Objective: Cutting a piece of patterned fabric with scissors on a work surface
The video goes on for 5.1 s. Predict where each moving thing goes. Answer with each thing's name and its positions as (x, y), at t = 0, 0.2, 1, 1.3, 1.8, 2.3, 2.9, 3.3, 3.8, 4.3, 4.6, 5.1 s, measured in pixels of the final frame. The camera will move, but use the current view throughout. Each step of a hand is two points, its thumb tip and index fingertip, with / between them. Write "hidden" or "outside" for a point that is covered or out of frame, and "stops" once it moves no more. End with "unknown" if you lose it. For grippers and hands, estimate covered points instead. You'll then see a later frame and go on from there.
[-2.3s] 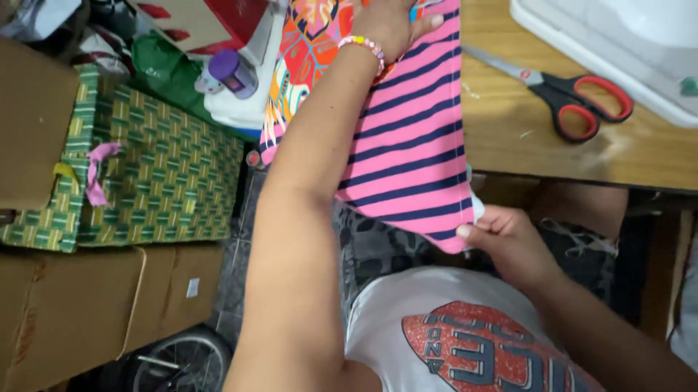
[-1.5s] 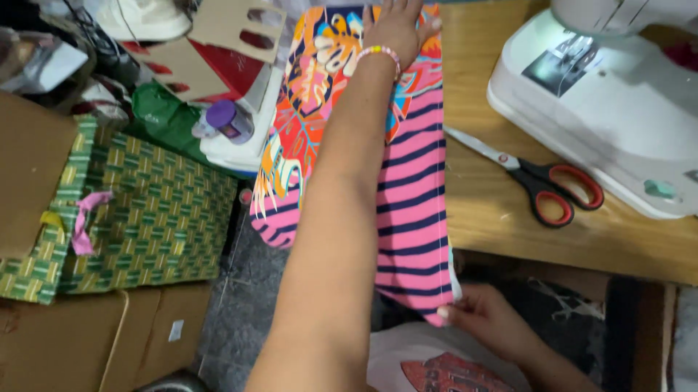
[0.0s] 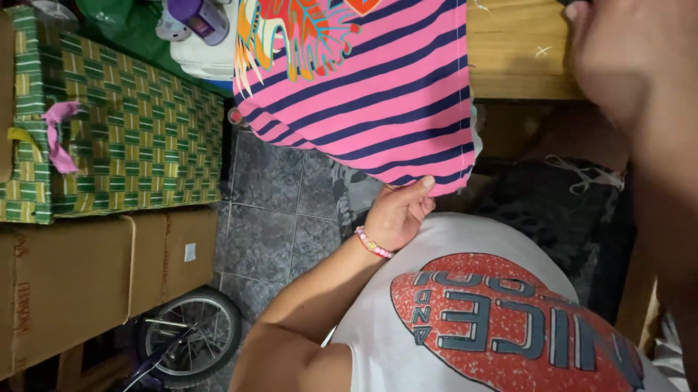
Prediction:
pink striped and floral fabric: (354, 71) (356, 74) (353, 52) (361, 44) (379, 54) (373, 64) (372, 61) (373, 62) (374, 59) (376, 57) (375, 44) (390, 68)
scissors with black and red handles: (567, 3) (581, 25) (626, 91) (586, 212) (546, 249) (544, 232) (540, 224) (537, 210) (535, 206) (530, 204) (524, 193) (524, 188)
left hand: (432, 181)/(425, 166) (437, 181)/(435, 164) (458, 183)/(452, 176) (496, 164)/(489, 164) (524, 168)/(523, 171) (521, 173)/(521, 170) (525, 177)/(524, 175) (526, 181)/(527, 180) (524, 187)/(522, 185) (520, 188)/(515, 189) (450, 221)/(427, 218) (477, 5)/(505, 6)
right hand: outside/(598, 2) (591, 4)/(602, 21) (652, 143)/(668, 104) (563, 270)/(571, 240) (549, 296)/(531, 265) (543, 289)/(537, 261) (523, 268)/(542, 267) (527, 256)/(525, 239) (522, 252)/(521, 235) (511, 241)/(529, 241) (508, 236)/(522, 228) (501, 228)/(533, 224)

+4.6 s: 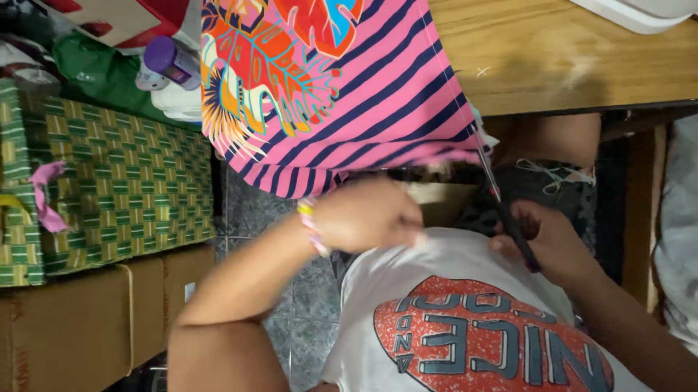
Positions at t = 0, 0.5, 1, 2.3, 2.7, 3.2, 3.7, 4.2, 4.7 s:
pink striped and floral fabric: (329, 82) (354, 97) (346, 96) (295, 69) (295, 72) (290, 71) (292, 76) (276, 63) (286, 72)
scissors with black and red handles: (498, 201) (497, 197) (504, 191) (519, 139) (508, 128) (515, 127) (500, 118) (520, 131) (517, 129)
left hand: (424, 241)/(404, 239) (421, 34)/(448, 32) (414, 82)/(432, 43) (428, 87)/(419, 84) (422, 92)/(413, 91) (422, 93)/(389, 97) (423, 101)/(418, 93) (410, 98)/(368, 97) (421, 101)/(432, 89)
right hand: (491, 245)/(504, 235) (482, 238)/(512, 231) (490, 232)/(527, 224) (518, 181)/(565, 161) (513, 179)/(571, 153) (519, 175)/(575, 149) (502, 177)/(550, 142) (522, 181)/(585, 148) (518, 186)/(577, 144)

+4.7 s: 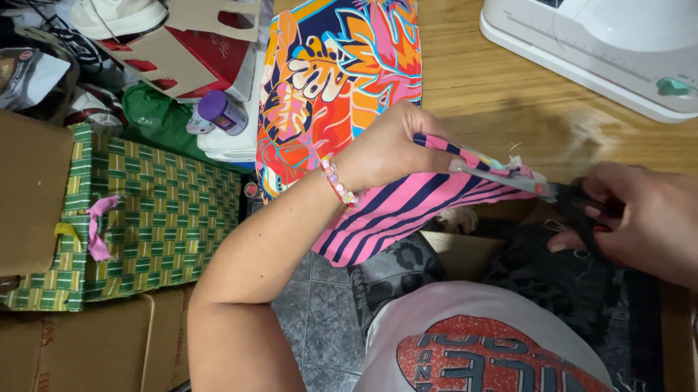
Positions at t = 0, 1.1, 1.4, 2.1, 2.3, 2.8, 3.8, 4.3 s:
pink striped and floral fabric: (340, 133) (336, 132) (337, 138) (366, 171) (362, 169) (380, 197) (386, 188) (385, 189)
scissors with black and red handles: (549, 191) (540, 186) (528, 181) (558, 188) (562, 187) (573, 188) (571, 186) (551, 174)
left hand: (466, 167)/(476, 157) (458, 159)/(467, 144) (462, 170)/(478, 152) (411, 140)/(406, 139) (429, 110)/(426, 117) (425, 127)/(440, 129) (468, 141)/(463, 145) (468, 142)/(472, 140)
right hand: (551, 244)/(608, 208) (546, 229)/(596, 209) (533, 232)/(573, 199) (580, 227)/(613, 212) (603, 227)/(618, 217) (620, 234)/(623, 222) (589, 222)/(629, 208) (550, 225)/(596, 187)

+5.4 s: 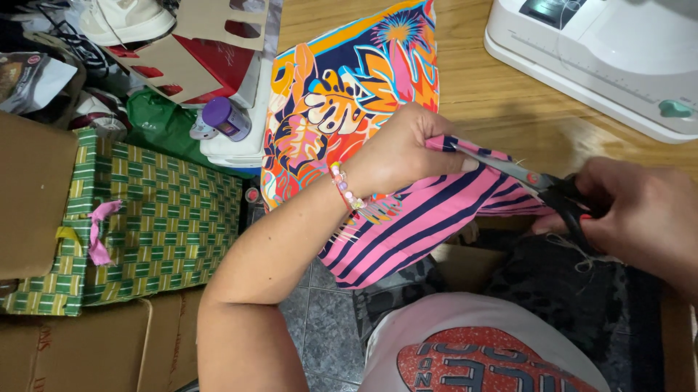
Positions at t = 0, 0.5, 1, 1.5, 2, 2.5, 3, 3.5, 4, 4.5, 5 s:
pink striped and floral fabric: (387, 201) (381, 179) (380, 164) (386, 181) (389, 197) (389, 201) (390, 201) (386, 188) (390, 193) (389, 192) (391, 198)
scissors with black and red handles: (540, 182) (562, 187) (575, 186) (574, 184) (567, 183) (562, 183) (551, 177) (563, 183) (554, 179) (551, 176) (534, 168)
left hand: (477, 163)/(480, 165) (410, 117)/(414, 123) (403, 82)/(412, 89) (437, 130)/(442, 131) (471, 149)/(437, 153) (472, 151)/(470, 149) (473, 156)/(474, 147) (456, 152)/(461, 137) (467, 149)/(465, 150) (469, 149)/(464, 153) (476, 158)/(451, 167)
right hand: (536, 227)/(582, 209) (612, 232)/(618, 219) (621, 229)/(624, 222) (589, 224)/(626, 218) (565, 225)/(620, 219) (563, 229)/(617, 211) (553, 222)/(606, 201) (566, 227)/(620, 214) (550, 228)/(598, 199) (549, 221)/(607, 201) (534, 217)/(588, 194)

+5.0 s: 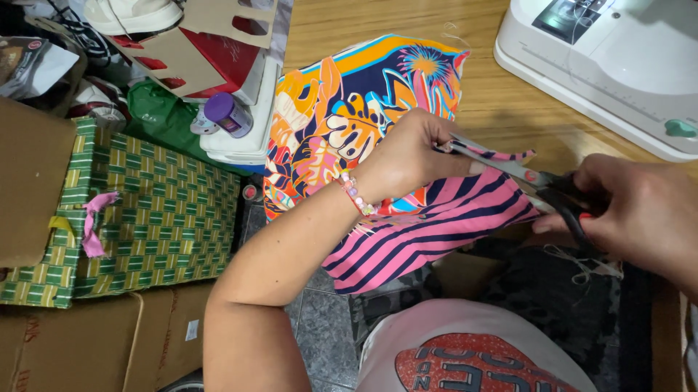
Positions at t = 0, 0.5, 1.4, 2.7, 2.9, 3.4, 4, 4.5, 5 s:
scissors with black and red handles: (539, 180) (551, 186) (549, 184) (568, 188) (557, 187) (543, 178) (535, 173) (549, 182) (533, 173)
left hand: (485, 168)/(460, 175) (474, 164)/(463, 159) (473, 172)/(472, 162) (478, 153)/(479, 152) (476, 155)/(480, 152) (463, 157)/(470, 158) (466, 160)/(472, 159) (465, 148)/(429, 158) (457, 159)/(458, 161)
right hand: (537, 228)/(591, 207) (548, 233)/(593, 210) (550, 225)/(601, 205) (565, 228)/(618, 221) (554, 238)/(601, 216) (541, 229)/(588, 194) (531, 229)/(579, 199) (547, 227)/(596, 210) (529, 224)/(581, 201)

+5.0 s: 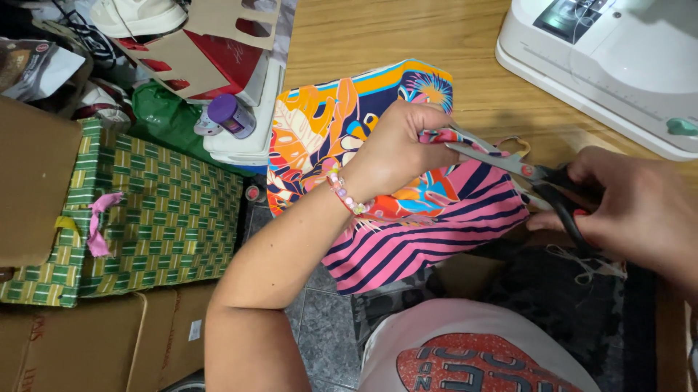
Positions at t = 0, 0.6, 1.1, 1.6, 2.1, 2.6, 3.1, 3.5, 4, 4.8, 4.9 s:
pink striped and floral fabric: (395, 199) (394, 202) (385, 196) (393, 184) (392, 186) (389, 193) (390, 198) (389, 199) (384, 198) stops
scissors with black and red handles: (534, 173) (533, 173) (544, 176) (569, 180) (567, 179) (562, 181) (558, 181) (539, 174) (543, 179) (541, 173) (534, 171)
left hand: (458, 158)/(459, 161) (466, 159)/(457, 163) (466, 156)/(448, 151) (429, 138)/(416, 114) (420, 101)/(425, 111) (475, 143)/(415, 130) (482, 153)/(484, 145) (479, 162)/(487, 147) (469, 151)/(471, 153) (464, 151)/(456, 157) (469, 156)/(479, 152)
right hand: (531, 223)/(582, 201) (525, 225)/(579, 206) (540, 222)/(588, 196) (562, 225)/(625, 214) (562, 224)/(621, 211) (557, 224)/(608, 208) (552, 223)/(602, 207) (534, 225)/(584, 199) (541, 223)/(592, 206) (539, 224)/(583, 195) (532, 224)/(578, 195)

